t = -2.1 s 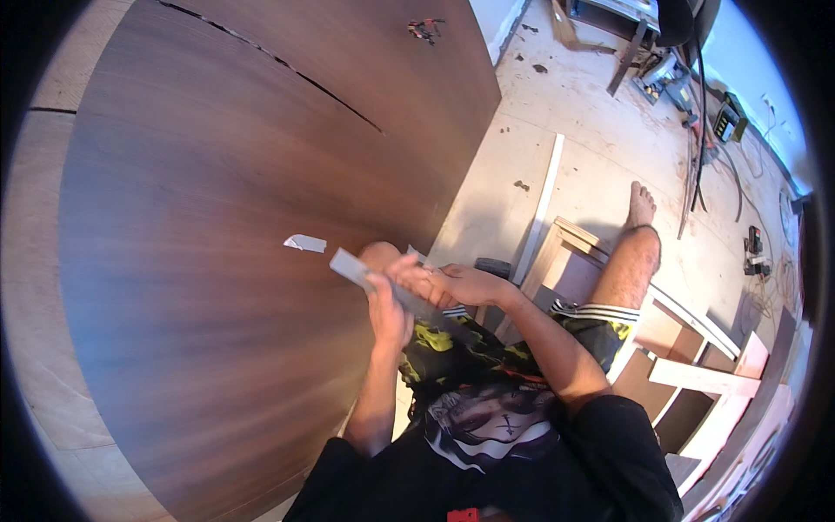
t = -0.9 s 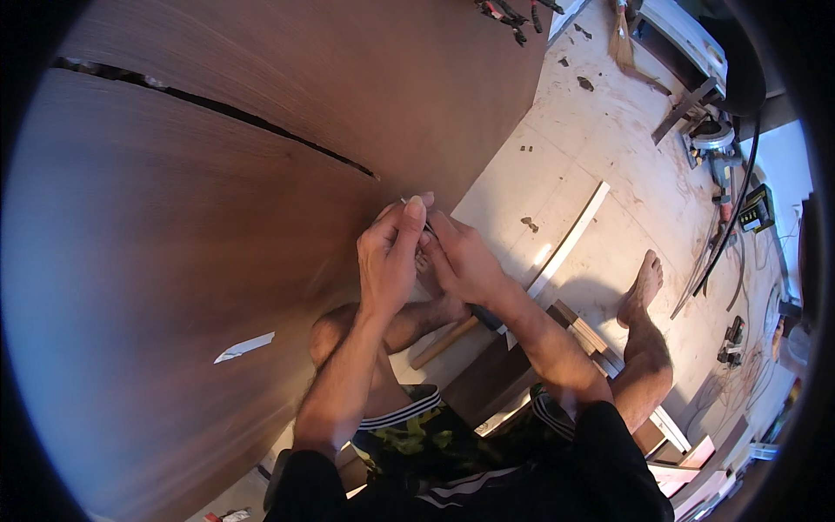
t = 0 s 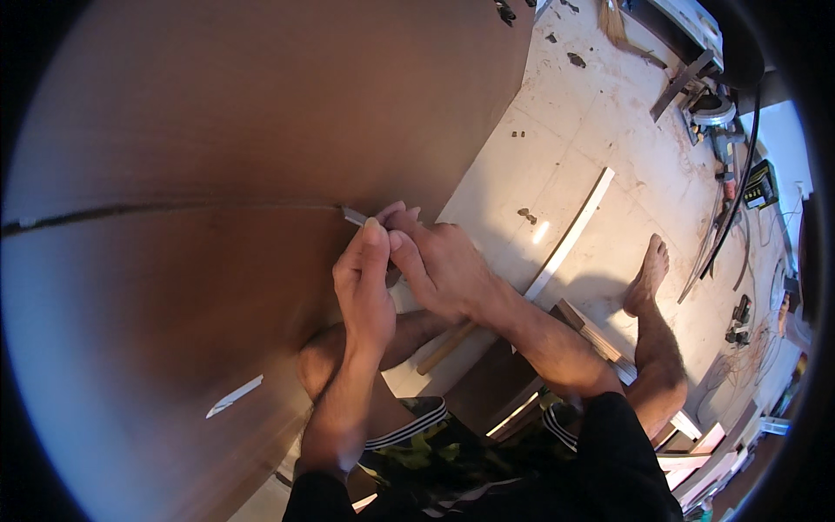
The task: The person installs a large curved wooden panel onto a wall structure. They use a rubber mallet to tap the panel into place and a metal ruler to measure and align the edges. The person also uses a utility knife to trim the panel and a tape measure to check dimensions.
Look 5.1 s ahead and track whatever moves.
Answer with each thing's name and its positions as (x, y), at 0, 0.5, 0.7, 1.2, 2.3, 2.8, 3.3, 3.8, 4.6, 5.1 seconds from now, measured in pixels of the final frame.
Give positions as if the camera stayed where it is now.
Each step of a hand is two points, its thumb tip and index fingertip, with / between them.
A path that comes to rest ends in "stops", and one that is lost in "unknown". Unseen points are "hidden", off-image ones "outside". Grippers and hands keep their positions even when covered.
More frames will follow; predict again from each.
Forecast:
narrow metal chisel: (360, 219) (361, 229) (353, 217) (383, 201) (383, 199) (385, 201) (386, 200) (390, 202) (384, 193) (390, 201)
left hand: (369, 226)/(402, 213) (366, 231)/(411, 237) (365, 223)/(409, 230) (393, 218)/(417, 203) (386, 219)/(414, 223) (383, 218)/(416, 230) (388, 213)/(417, 224) (392, 219)/(414, 225) (393, 208)/(413, 222) (402, 219)/(413, 216)
right hand: (392, 240)/(396, 233) (390, 243)/(393, 224) (389, 236)/(393, 222) (411, 226)/(407, 224) (408, 224)/(400, 216) (405, 224)/(400, 225) (410, 220)/(407, 220) (408, 222)/(404, 221) (406, 214)/(402, 209) (411, 223)/(405, 213)

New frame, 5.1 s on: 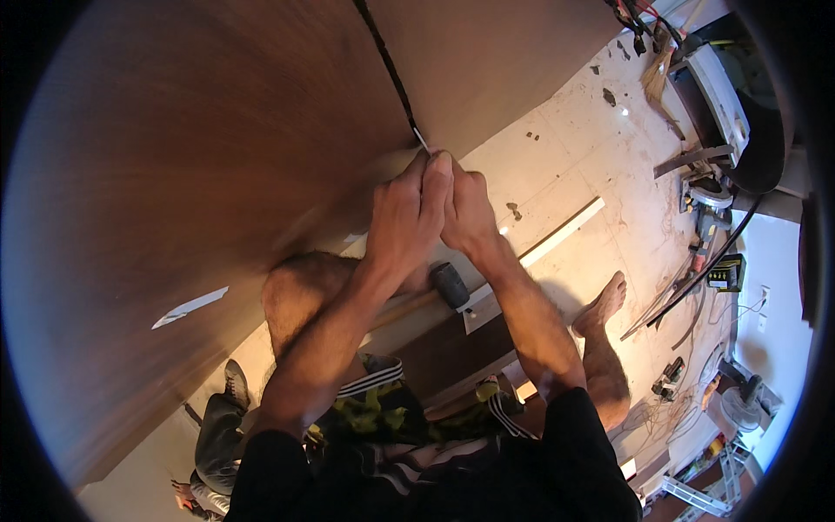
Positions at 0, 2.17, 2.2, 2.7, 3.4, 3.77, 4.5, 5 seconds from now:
narrow metal chisel: (424, 142) (421, 164) (421, 164) (421, 160) (418, 169) (418, 163) (417, 170) (427, 167)
left hand: (443, 161)/(442, 165) (440, 177)/(434, 188) (441, 177)/(433, 188) (442, 170)/(434, 185) (443, 174)/(431, 195) (441, 172)/(427, 192) (441, 177)/(428, 196) (466, 247)/(432, 254)
right hand: (433, 172)/(426, 162) (427, 186)/(426, 180) (426, 185)/(425, 179) (424, 183)/(425, 176) (425, 190)/(426, 186) (422, 182)/(425, 178) (420, 188)/(425, 183) (433, 175)/(434, 190)

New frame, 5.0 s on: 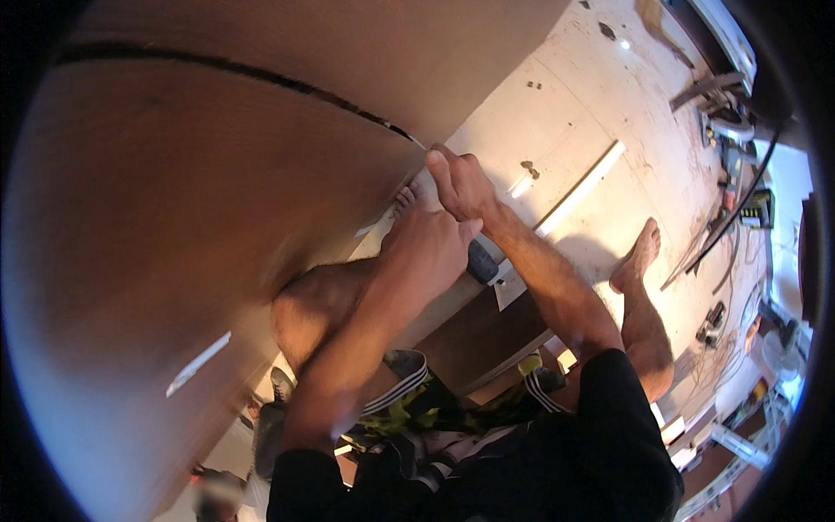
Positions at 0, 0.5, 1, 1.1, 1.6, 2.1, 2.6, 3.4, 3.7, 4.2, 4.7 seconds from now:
narrow metal chisel: (420, 145) (414, 148) (411, 145) (412, 147) (410, 160) (413, 155) (417, 157) (422, 158) (414, 151) (426, 159) (422, 156)
left hand: (478, 227)/(444, 239) (499, 308)/(468, 313) (520, 306)/(477, 308) (512, 304)/(476, 310) (516, 308)/(474, 312) (521, 314)/(478, 318) (513, 312)/(469, 316) (511, 318)/(464, 323) (519, 322)/(480, 324) (521, 324)/(481, 328) (537, 332)/(496, 334)

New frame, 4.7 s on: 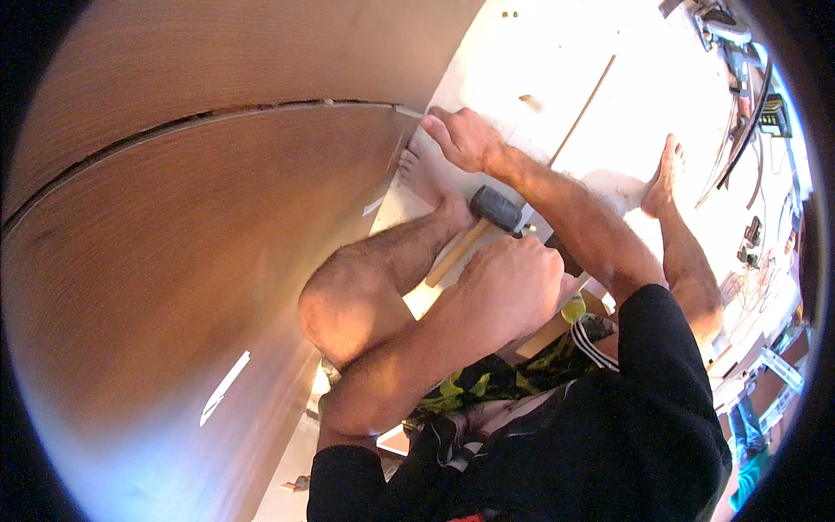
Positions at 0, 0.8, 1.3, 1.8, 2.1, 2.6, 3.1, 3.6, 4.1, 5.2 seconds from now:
narrow metal chisel: (412, 114) (433, 97) (425, 115) (416, 106) (416, 110) (422, 113) (415, 109) (417, 111) (416, 107) (423, 112)
left hand: (572, 285)/(528, 292) (575, 287)/(526, 294) (565, 291)/(515, 301) (568, 293)/(523, 302) (562, 288)/(513, 302) (563, 293)/(513, 305) (571, 294)/(522, 304) (567, 293)/(521, 304) (572, 302)/(526, 311) (570, 303)/(523, 310)
right hand: (423, 120)/(434, 126) (440, 113)/(448, 119) (434, 122)/(446, 132) (419, 110)/(434, 118) (422, 114)/(436, 124) (430, 118)/(437, 129) (420, 114)/(432, 122) (423, 113)/(432, 120) (419, 112)/(432, 124) (432, 117)/(441, 126)

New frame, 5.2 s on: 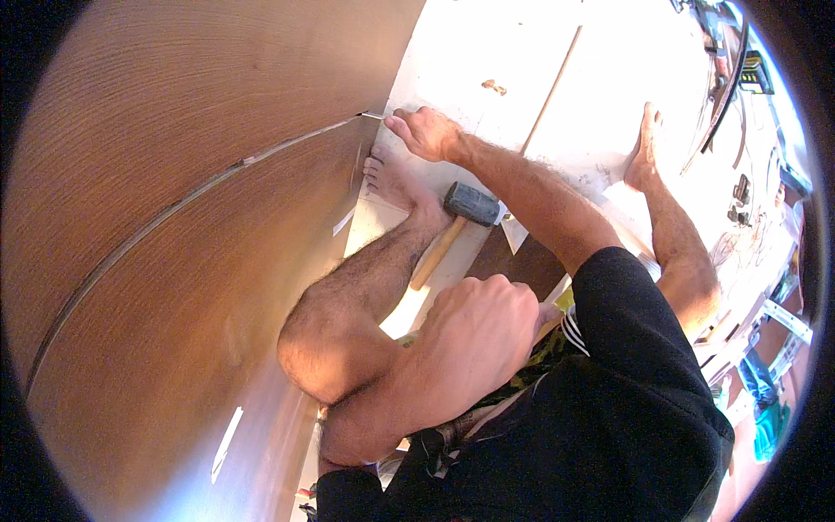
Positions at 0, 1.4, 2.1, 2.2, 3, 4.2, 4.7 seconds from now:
narrow metal chisel: (377, 116) (399, 123) (394, 122) (393, 122) (397, 126) stops
left hand: (550, 315)/(501, 325) (386, 107)/(397, 102) (381, 105)/(386, 102) (381, 106)/(387, 103) (387, 107)/(394, 112) stops
right hand: (386, 121)/(398, 127) (454, 154)/(422, 121) (416, 150)/(420, 137) (420, 152)/(423, 135) (413, 148)/(416, 130) (413, 140)/(418, 132) (416, 139)/(425, 134)

